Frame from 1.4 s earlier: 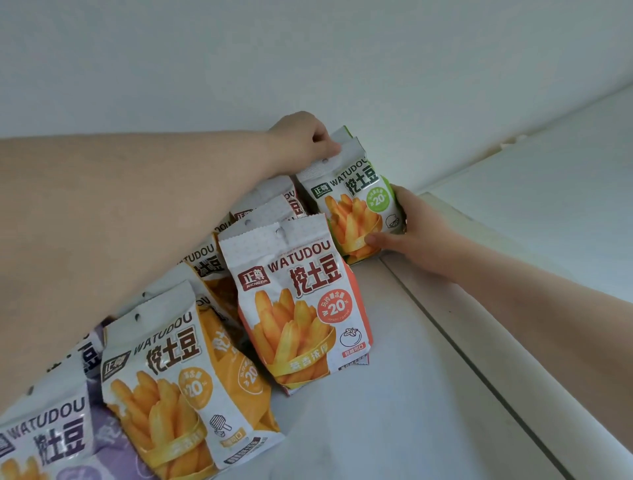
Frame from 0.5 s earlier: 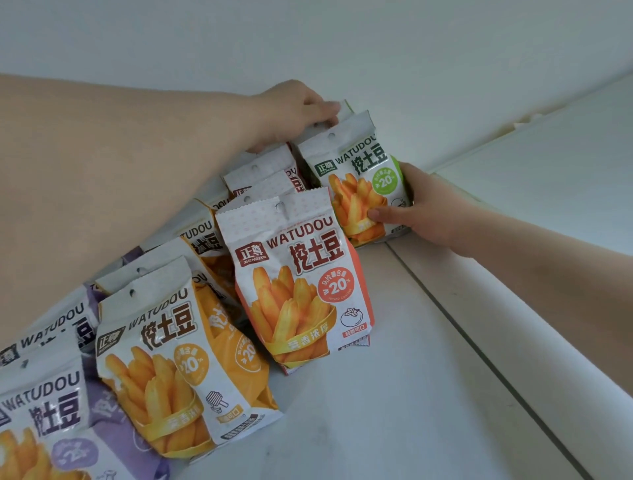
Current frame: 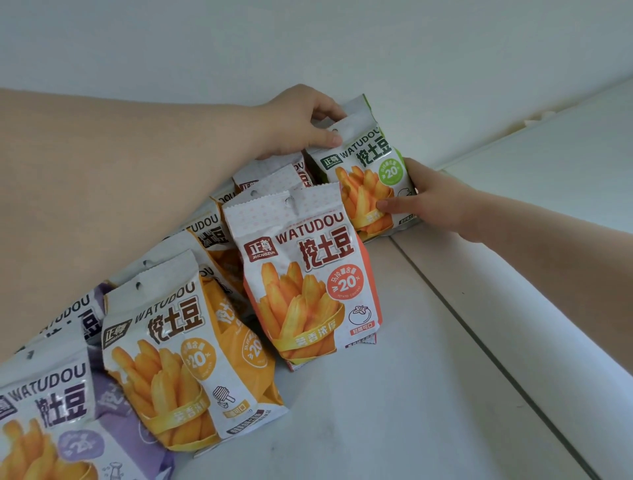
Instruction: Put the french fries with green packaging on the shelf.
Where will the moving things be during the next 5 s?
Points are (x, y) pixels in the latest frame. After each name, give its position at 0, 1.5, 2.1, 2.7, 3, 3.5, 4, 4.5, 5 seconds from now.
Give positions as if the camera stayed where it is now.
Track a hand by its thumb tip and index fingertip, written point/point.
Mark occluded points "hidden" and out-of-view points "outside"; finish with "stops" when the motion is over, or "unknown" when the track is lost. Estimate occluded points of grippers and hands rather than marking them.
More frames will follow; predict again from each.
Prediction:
green french fries bag: (364, 176) (372, 186) stops

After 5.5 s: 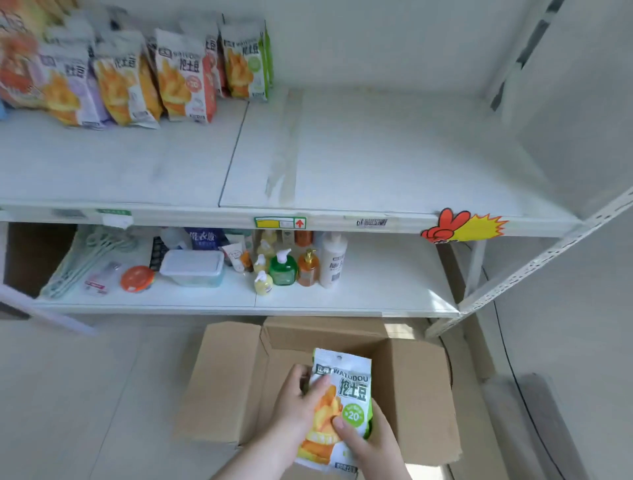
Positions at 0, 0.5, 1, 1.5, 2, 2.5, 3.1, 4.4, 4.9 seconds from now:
green french fries bag: (338, 408) outside outside outside (40, 111) (163, 92) (243, 78) (241, 92) (242, 93)
left hand: (336, 378)/(323, 383) outside/(233, 474) outside outside (5, 94)/(8, 85) (142, 46)/(150, 41) (226, 35)/(229, 35) (237, 66)/(238, 22) (235, 67)/(242, 39)
right hand: (325, 438)/(336, 403) outside outside outside (23, 125)/(51, 119) (155, 111)/(170, 89) (238, 86)/(260, 76) (243, 64)/(266, 67) (228, 85)/(253, 98)

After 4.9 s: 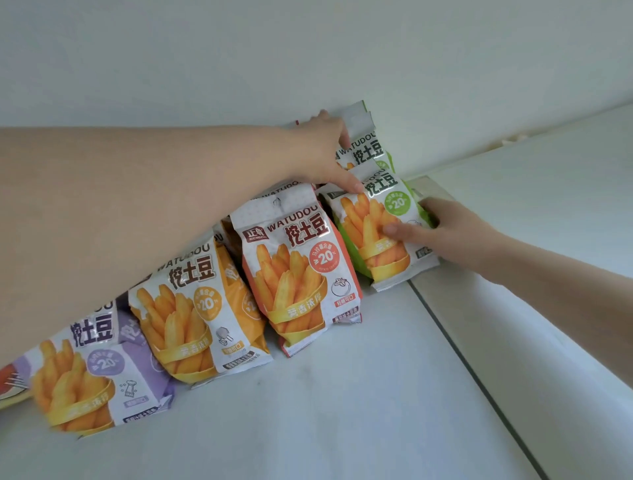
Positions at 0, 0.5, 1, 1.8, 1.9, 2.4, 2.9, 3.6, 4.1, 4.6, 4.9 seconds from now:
green french fries bag: (382, 224) (373, 190) (368, 192) (368, 197) (369, 196) (357, 206) stops
red french fries bag: (299, 265) (299, 265) (299, 265) (299, 265) (299, 265) (300, 290) (278, 258) (286, 247) (281, 253) (278, 254) (284, 268)
left hand: (364, 188)/(348, 140) (361, 155)/(360, 140) (369, 184)/(345, 123) (357, 194)/(340, 133) (358, 180)/(342, 128) (305, 269)/(301, 190) (256, 162)/(255, 148) (291, 199)/(268, 130) (280, 256)/(265, 161) (281, 283)/(269, 156) (293, 265)/(264, 131)
right hand: (376, 226)/(397, 223) (374, 226)/(393, 191) (369, 226)/(391, 186) (396, 135)/(375, 166) (413, 141)/(402, 157) (298, 325)/(339, 277) (275, 302)/(324, 258) (291, 294)/(326, 251) (305, 267)/(322, 241) (319, 240)/(401, 184) (322, 233)/(416, 171)

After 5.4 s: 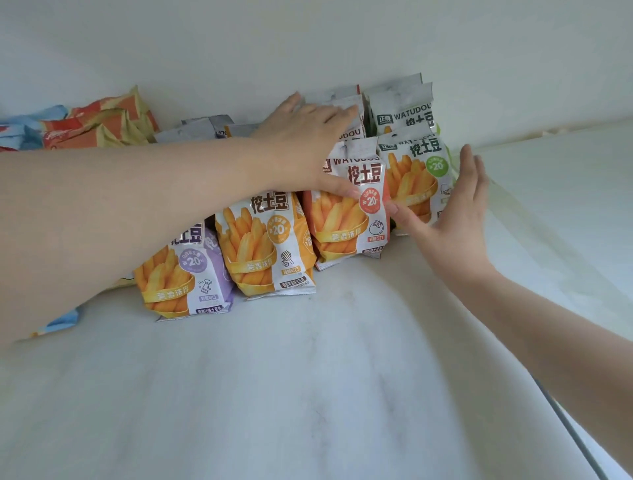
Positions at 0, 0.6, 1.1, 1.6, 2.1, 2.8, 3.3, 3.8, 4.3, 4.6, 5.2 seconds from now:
green french fries bag: (415, 178) (416, 182) (419, 161) (410, 167) (409, 162) (416, 161) stops
yellow french fries bag: (264, 240) (264, 240) (264, 240) (264, 240) (264, 240) (264, 240) (267, 234) (268, 223) (274, 205) (273, 208) (267, 212)
left hand: (360, 196)/(354, 101) (386, 185)/(378, 113) (423, 160)/(417, 104) (405, 168)/(394, 131) (420, 154)/(417, 107) (360, 130)/(345, 91) (306, 296)/(271, 185) (310, 275)/(275, 177) (310, 252)/(293, 170) (306, 257)/(273, 164) (309, 262)/(279, 168)
right hand: (388, 200)/(466, 152) (414, 184)/(434, 186) (423, 192)/(437, 172) (419, 203)/(436, 180) (414, 206)/(438, 169) (376, 231)/(412, 200) (328, 236)/(377, 204) (334, 240)/(395, 185) (329, 243)/(388, 175) (338, 245)/(385, 174) (332, 244)/(389, 178)

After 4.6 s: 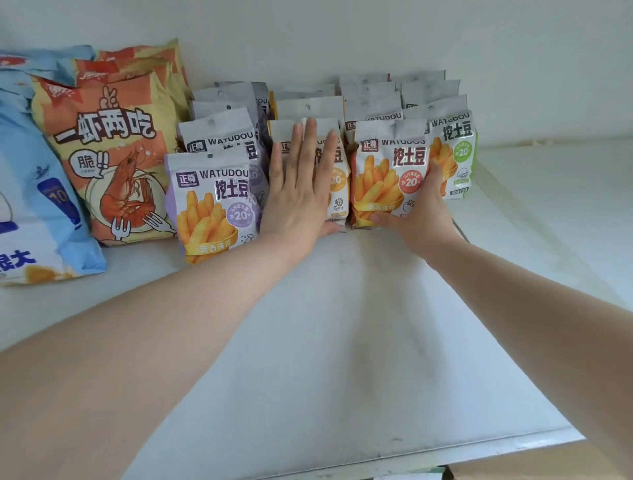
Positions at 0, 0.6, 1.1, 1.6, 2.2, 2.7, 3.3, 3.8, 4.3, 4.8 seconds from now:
red french fries bag: (391, 173) (393, 171) (392, 173) (387, 216) stops
yellow french fries bag: (312, 176) (307, 179) (305, 181) (307, 198) stops
purple french fries bag: (213, 206) (213, 206) (213, 206) (213, 206) (224, 200) (223, 202) (227, 213) stops
blue shrimp chips bag: (38, 198) (38, 198) (38, 198) (38, 198) (38, 198) (38, 198) (38, 198) (38, 198) outside outside
left hand: (336, 225)/(325, 133) (340, 230)/(332, 137) (340, 239)/(336, 146) (211, 163)/(176, 87) (239, 168)/(221, 135) (229, 163)/(215, 125) (44, 121)/outside outside (22, 268)/outside (36, 264)/outside
right hand: (370, 216)/(417, 156) (367, 214)/(420, 161) (385, 216)/(424, 146) (341, 221)/(366, 210) (216, 226)/(248, 235) (229, 240)/(251, 248) (36, 35)/outside outside outside outside

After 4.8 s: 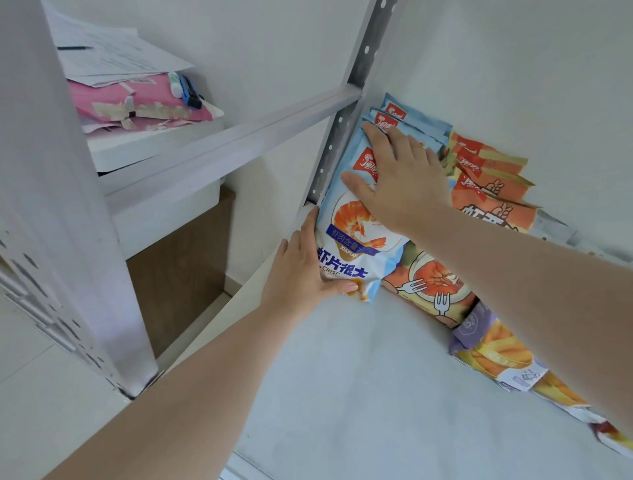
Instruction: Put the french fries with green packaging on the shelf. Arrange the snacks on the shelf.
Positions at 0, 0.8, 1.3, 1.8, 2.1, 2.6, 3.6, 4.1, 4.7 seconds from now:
left hand: (360, 283)/(312, 207) (418, 456)/(396, 368) unknown
right hand: (345, 168)/(370, 124) (566, 456)/(547, 379) unknown

